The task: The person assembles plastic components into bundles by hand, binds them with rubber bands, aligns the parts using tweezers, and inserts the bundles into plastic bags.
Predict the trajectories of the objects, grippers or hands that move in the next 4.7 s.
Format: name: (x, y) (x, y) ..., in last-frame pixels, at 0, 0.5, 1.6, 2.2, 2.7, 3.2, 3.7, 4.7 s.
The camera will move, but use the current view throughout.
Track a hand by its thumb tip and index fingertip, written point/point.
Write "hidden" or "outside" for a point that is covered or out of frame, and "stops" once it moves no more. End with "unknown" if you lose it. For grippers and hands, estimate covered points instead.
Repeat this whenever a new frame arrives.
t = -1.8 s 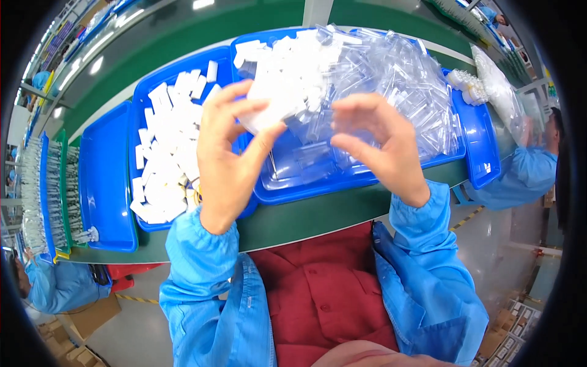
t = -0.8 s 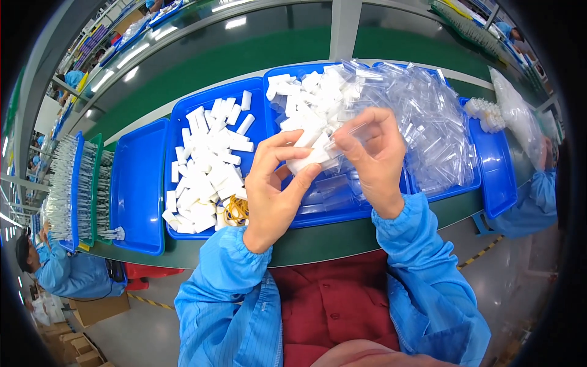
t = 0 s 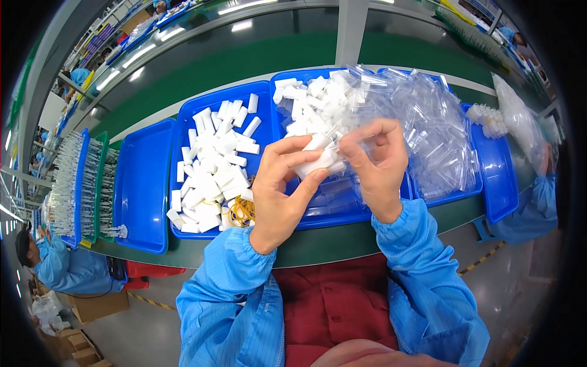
bundle of white and clear plastic parts: (319, 157) (324, 156) (331, 148) (328, 163) (303, 144) (315, 148) (317, 153) (319, 156)
clear plastic sleeve: hidden hidden hidden hidden hidden (381, 119) (350, 137) (338, 149)
left hand: (324, 170)/(318, 152) (325, 169)/(326, 156) (318, 175)/(312, 147) (324, 185)/(317, 149) (308, 161)/(298, 137) (314, 168)/(307, 147) (316, 168)/(309, 150) (318, 169)/(312, 153)
right hand: (340, 147)/(365, 132) (343, 150)/(365, 134) (359, 141)/(363, 127) (344, 177)/(344, 145) (354, 189)/(343, 175) (366, 148)/(368, 119) (354, 143)/(356, 115) (356, 145)/(346, 129)

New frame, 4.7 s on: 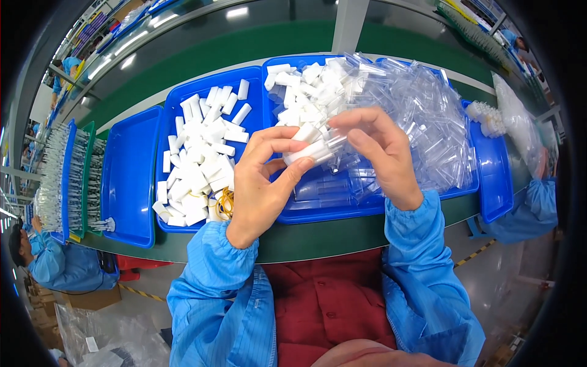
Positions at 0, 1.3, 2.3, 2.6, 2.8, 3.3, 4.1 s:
bundle of white and clear plastic parts: (312, 147) (312, 149) (323, 148) (319, 149) (318, 158) (289, 136) (307, 151)
left hand: (310, 160)/(304, 144) (310, 166)/(309, 144) (313, 177)/(299, 139) (313, 179)/(298, 134) (318, 184)/(311, 146) (299, 152)/(288, 130) (307, 163)/(305, 148)
right hand: (352, 137)/(342, 119) (341, 148)/(332, 126) (349, 153)/(347, 126) (350, 153)/(347, 129) (343, 160)/(340, 139) (340, 194)/(337, 186) (343, 131)/(340, 105)

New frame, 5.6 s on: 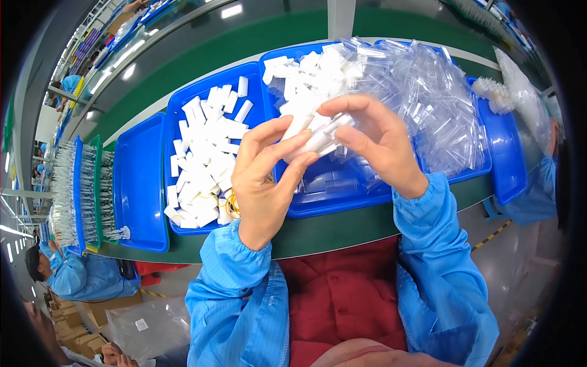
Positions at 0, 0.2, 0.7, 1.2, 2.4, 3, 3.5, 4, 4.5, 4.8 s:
bundle of white and clear plastic parts: (316, 134) (323, 133) (324, 135) (277, 127) (309, 137) (309, 140) (310, 135) (324, 139) (322, 147) (299, 138)
left hand: (311, 157)/(306, 134) (311, 161)/(303, 129) (316, 168)/(305, 129) (291, 141)/(274, 116) (313, 156)/(309, 136) (307, 153)/(306, 135) (304, 152)/(302, 130) (313, 171)/(297, 147) (314, 169)/(305, 130) (304, 156)/(290, 130)
right hand: (340, 134)/(328, 114) (355, 115)/(346, 94) (348, 142)/(350, 100) (352, 156)/(345, 135) (341, 127)/(338, 90) (339, 132)/(338, 104) (337, 134)/(335, 115) (346, 144)/(346, 117) (345, 166)/(340, 140) (357, 152)/(362, 133)

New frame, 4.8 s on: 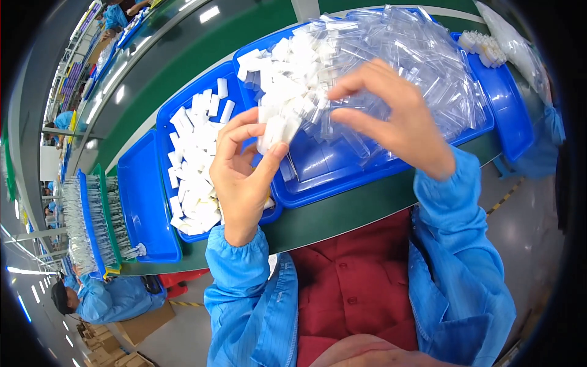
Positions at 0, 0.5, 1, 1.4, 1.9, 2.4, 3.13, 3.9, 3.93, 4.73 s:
bundle of white and clear plastic parts: (279, 128) (290, 127) (287, 131) (293, 132) (280, 123) (325, 109) (322, 107) (322, 107) (323, 106) (326, 110)
clear plastic sleeve: hidden (354, 111) (318, 107) (318, 118) hidden hidden hidden hidden hidden hidden
left hand: (287, 146)/(268, 123) (296, 146)/(278, 125) (295, 146)/(279, 125) (289, 142)/(284, 131) (285, 141)/(277, 128) (304, 152)/(297, 134) (321, 152)/(306, 111) (319, 145)/(297, 119) (319, 146)/(296, 120) (323, 151)/(296, 122)
right hand: (339, 132)/(340, 111) (357, 122)/(354, 93) (318, 114)/(315, 85) (314, 130)/(315, 100) (307, 118)/(306, 95) (361, 79)/(351, 63) (351, 112)/(346, 85) (346, 101)/(342, 77) (347, 101)/(344, 78) (347, 98)/(341, 66)

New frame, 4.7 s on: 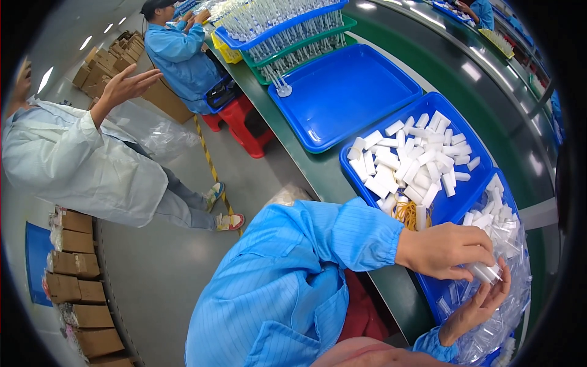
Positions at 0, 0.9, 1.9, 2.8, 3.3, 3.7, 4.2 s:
bundle of white and clear plastic parts: (486, 271) (487, 275) (489, 279) (484, 284) (490, 275) (494, 271) (491, 275)
left hand: (465, 279)/(490, 263) (465, 284)/(489, 265) (463, 288)/(486, 265) (457, 294)/(483, 274) (407, 130)/(410, 124) (256, 118)/(259, 119) (238, 34)/(247, 48)
right hand: (491, 280)/(505, 267) (494, 285)/(505, 271) (495, 289)/(508, 269) (494, 292)/(506, 267) (500, 281)/(510, 263) stops

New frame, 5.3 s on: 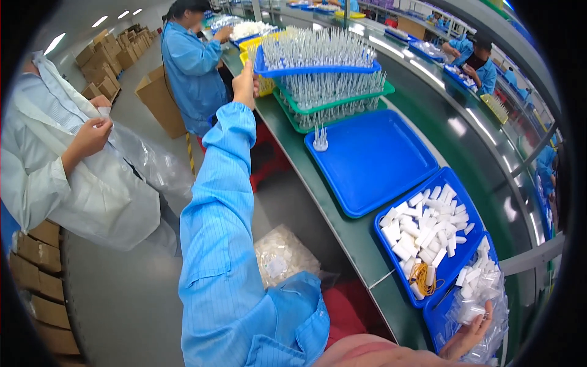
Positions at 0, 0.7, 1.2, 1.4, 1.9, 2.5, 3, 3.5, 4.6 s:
bundle of white and clear plastic parts: (471, 314) (466, 315) (464, 311) (465, 312) (464, 309) (464, 310) (464, 312) (459, 314) (459, 320)
left hand: (250, 61)/(257, 76) (328, 190)/(319, 204) (406, 305)/(389, 302) (408, 306)/(392, 304) (407, 306)/(391, 304) (406, 303)/(392, 302) (400, 302)/(382, 298) (283, 70)/(282, 84) (414, 361)/(406, 348)
right hand: (485, 315)/(490, 303) (476, 318)/(484, 305) (470, 312)/(484, 300) (472, 314)/(484, 301) (471, 313)/(483, 302) (472, 313)/(483, 303) (470, 316)/(482, 305) (464, 318)/(478, 307) (462, 322)/(478, 310)

